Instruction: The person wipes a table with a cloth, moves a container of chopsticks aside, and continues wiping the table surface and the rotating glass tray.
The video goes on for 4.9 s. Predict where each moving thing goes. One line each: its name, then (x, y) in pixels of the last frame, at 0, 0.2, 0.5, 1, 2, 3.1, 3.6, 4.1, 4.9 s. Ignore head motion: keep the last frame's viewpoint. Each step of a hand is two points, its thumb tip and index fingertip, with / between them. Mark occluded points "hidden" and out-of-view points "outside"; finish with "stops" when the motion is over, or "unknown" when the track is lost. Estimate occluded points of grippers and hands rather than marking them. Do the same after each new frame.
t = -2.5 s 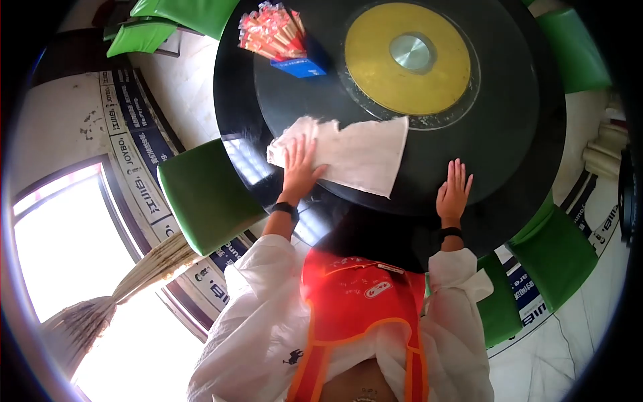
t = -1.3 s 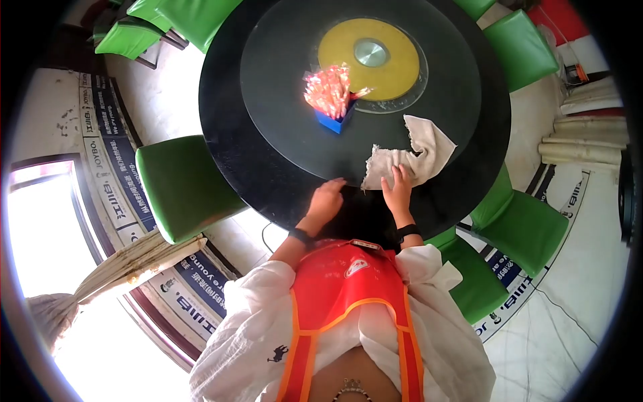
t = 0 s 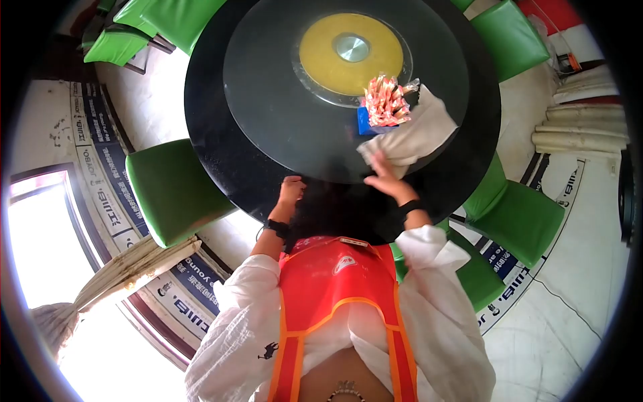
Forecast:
white cleaning cloth: (414, 136) (365, 160) (388, 155) (429, 140) (419, 146) (432, 143) (412, 154) (438, 133) (451, 114)
blue container of wrapped chopsticks: (382, 109) (384, 109) (388, 111) (404, 105) (417, 104) (433, 90) (432, 91) (444, 66) (443, 43)
left hand: (304, 183)/(303, 179) (288, 172)/(288, 172) (289, 169)/(288, 154) (277, 173)/(279, 154) (268, 153)/(268, 160) (292, 162)/(292, 173) (295, 163)/(293, 174) (281, 169)/(283, 177) (275, 158)/(283, 162)
right hand: (365, 183)/(371, 154) (328, 208)/(324, 178) (377, 183)/(372, 160) (414, 158)/(421, 135) (403, 179)/(397, 158) (407, 170)/(410, 169) (376, 175)/(376, 177) (413, 165)/(418, 163) (413, 179)/(416, 186)

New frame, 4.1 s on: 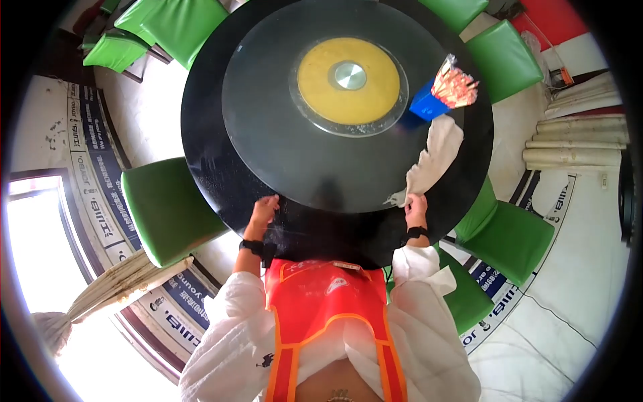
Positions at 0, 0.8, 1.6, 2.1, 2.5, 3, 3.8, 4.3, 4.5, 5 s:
white cleaning cloth: (432, 161) (445, 143) (427, 168) (423, 172) (387, 194) (432, 168) (404, 188) (419, 185) (407, 192) (370, 200)
blue container of wrapped chopsticks: (441, 95) (441, 73) (441, 72) (438, 70) (435, 69) (422, 43) (429, 62) (424, 75) (429, 80) (437, 102)
left hand: (278, 196)/(279, 203) (271, 184)/(279, 188) (275, 184)/(279, 191) (284, 185)/(281, 194) (292, 189)/(288, 200) (283, 191)/(285, 197) (274, 185)/(275, 187) (284, 188)/(285, 196) (294, 192)/(294, 200) (301, 202)/(301, 209)
right hand: (407, 193)/(411, 191) (407, 207)/(409, 213) (420, 198)/(417, 204) (403, 190)/(398, 189) (365, 202)/(360, 201) (424, 188)/(416, 187) (398, 197)/(392, 195) (410, 192)/(406, 192) (385, 201)/(379, 199) (368, 203)/(362, 198)

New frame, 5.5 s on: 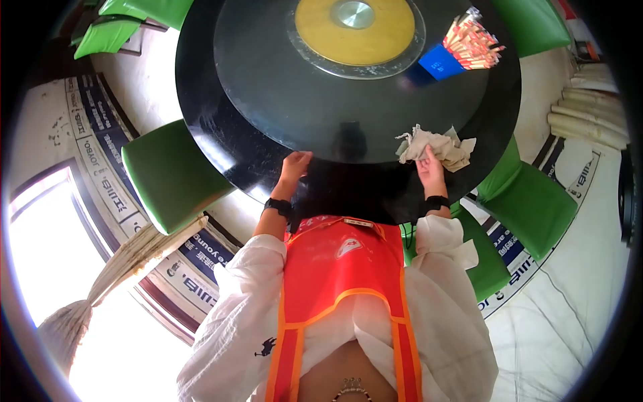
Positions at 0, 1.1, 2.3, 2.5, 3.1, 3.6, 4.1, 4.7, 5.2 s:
white cleaning cloth: (436, 148) (431, 142) (440, 133) (436, 136) (399, 151) (454, 129) (370, 122) (391, 114) (388, 111)
blue container of wrapped chopsticks: (457, 52) (413, 73) (292, 73) (280, 71) (242, 25) (257, 13) (267, 5) stops
left hand: (308, 152)/(310, 157) (275, 144)/(277, 146) (322, 153)/(326, 158) (328, 150)/(330, 156) (317, 150)/(318, 157) (328, 155)/(328, 159) (321, 161)/(324, 161) (296, 136)/(295, 146) (300, 138)/(298, 153)
right hand: (428, 146)/(426, 145) (440, 139)/(438, 137) (452, 127)/(448, 124) (439, 136)/(436, 131) (394, 156)/(384, 154) (437, 132)/(438, 127) (384, 143)/(385, 123) (403, 135)/(405, 123) (394, 124)/(402, 111)

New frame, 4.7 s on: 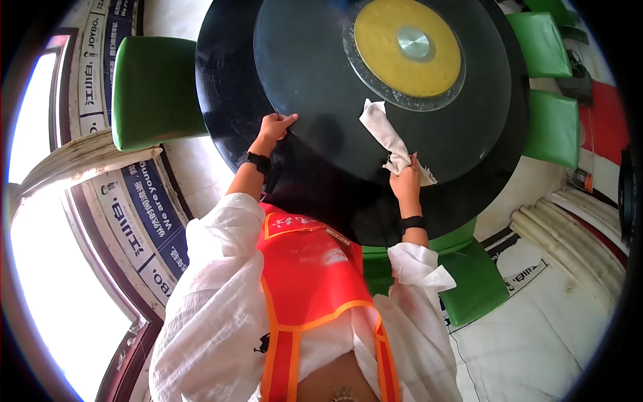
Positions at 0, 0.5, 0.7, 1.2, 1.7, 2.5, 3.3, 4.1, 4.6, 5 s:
white cleaning cloth: (392, 143) (391, 138) (343, 111) (333, 182) (310, 197) (254, 148) (238, 59) (235, 13) (271, 49) (294, 128)
left hand: (296, 116)/(289, 124) (299, 119)/(288, 132) (294, 151)/(291, 158) (325, 198)/(325, 188) (296, 207)/(292, 186) (253, 170)/(234, 148) (229, 76)/(235, 55) (222, 21)/(226, 5) (250, 61)/(263, 44) (271, 142)/(288, 123)
right hand: (393, 167)/(400, 157) (390, 153)/(404, 146) (332, 141)/(339, 130) (342, 228)/(336, 216) (330, 208)/(335, 203) (262, 180)/(261, 168) (216, 93)/(223, 80) (211, 35)/(217, 23) (237, 71)/(243, 64) (256, 146)/(262, 137)

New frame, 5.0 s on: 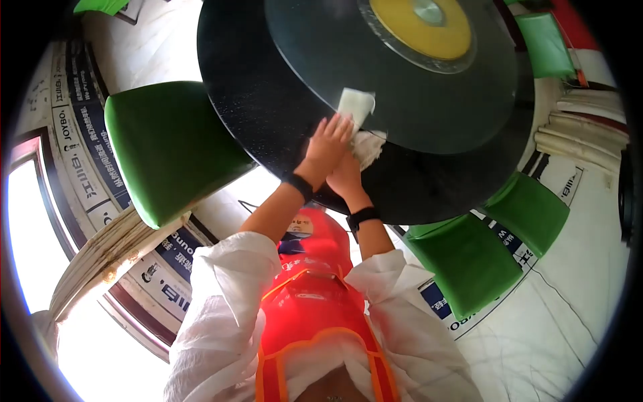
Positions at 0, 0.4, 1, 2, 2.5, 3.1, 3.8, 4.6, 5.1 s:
white cleaning cloth: (360, 126) (401, 184) (432, 194) (466, 158) (466, 155) (471, 150) (475, 145) (479, 140) (478, 141)
round glass turntable with yellow center: (428, 12) (415, 25) (415, 25) (424, 16) (421, 15) (424, 13) (427, 13) stops
left hand: (338, 149)/(352, 122) (383, 201)/(396, 184) (423, 212)/(423, 199) (453, 173)/(455, 165) (455, 167)/(455, 154) (461, 165)/(463, 153) (470, 156)/(470, 151) (475, 152)/(475, 147) (473, 157)/(474, 150)
right hand: (326, 160)/(328, 148) (376, 206)/(381, 201) (426, 201)/(432, 191) (455, 169)/(461, 162) (457, 166)/(463, 162) (467, 158)/(469, 155) (476, 153)/(476, 150) (480, 148)/(480, 144) (476, 153)/(476, 146)

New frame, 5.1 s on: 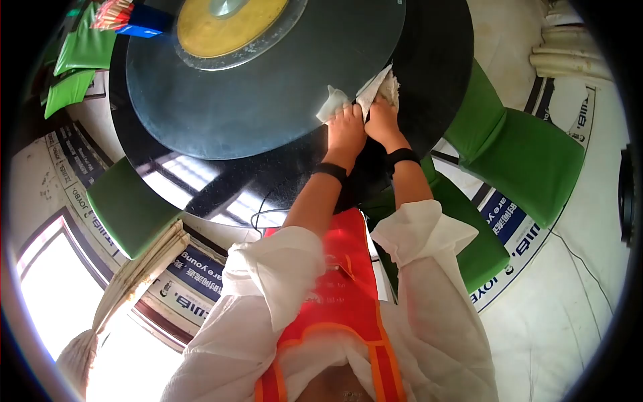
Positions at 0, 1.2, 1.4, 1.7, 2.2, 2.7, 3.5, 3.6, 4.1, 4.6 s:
white cleaning cloth: (362, 98) (286, 155) (311, 143) (319, 137) (285, 158) (291, 142) (291, 146) (304, 141) (265, 157) (285, 153)
round glass turntable with yellow center: (228, 5) (219, 3) (220, 3) (219, 3) (215, 4) stops
blue container of wrapped chopsticks: (131, 19) (115, 42) (114, 50) (110, 60) (119, 39) (116, 40) (116, 60) (119, 64) (133, 77) (150, 77)
left hand: (358, 124)/(354, 114) (269, 197)/(266, 186) (251, 200)/(254, 193) (229, 201)/(234, 197) (220, 170)/(216, 153) (239, 176)/(228, 143) (242, 177)/(243, 151) (242, 177)/(242, 151) (241, 179)/(235, 155) (233, 178)/(226, 148)
right hand: (366, 115)/(364, 106) (303, 130)/(305, 124) (337, 109)/(337, 110) (331, 115)/(333, 109) (305, 130)/(310, 131) (297, 126)/(300, 123) (306, 124)/(311, 121) (326, 111)/(332, 110) (282, 159)/(282, 139) (303, 144)/(306, 115)

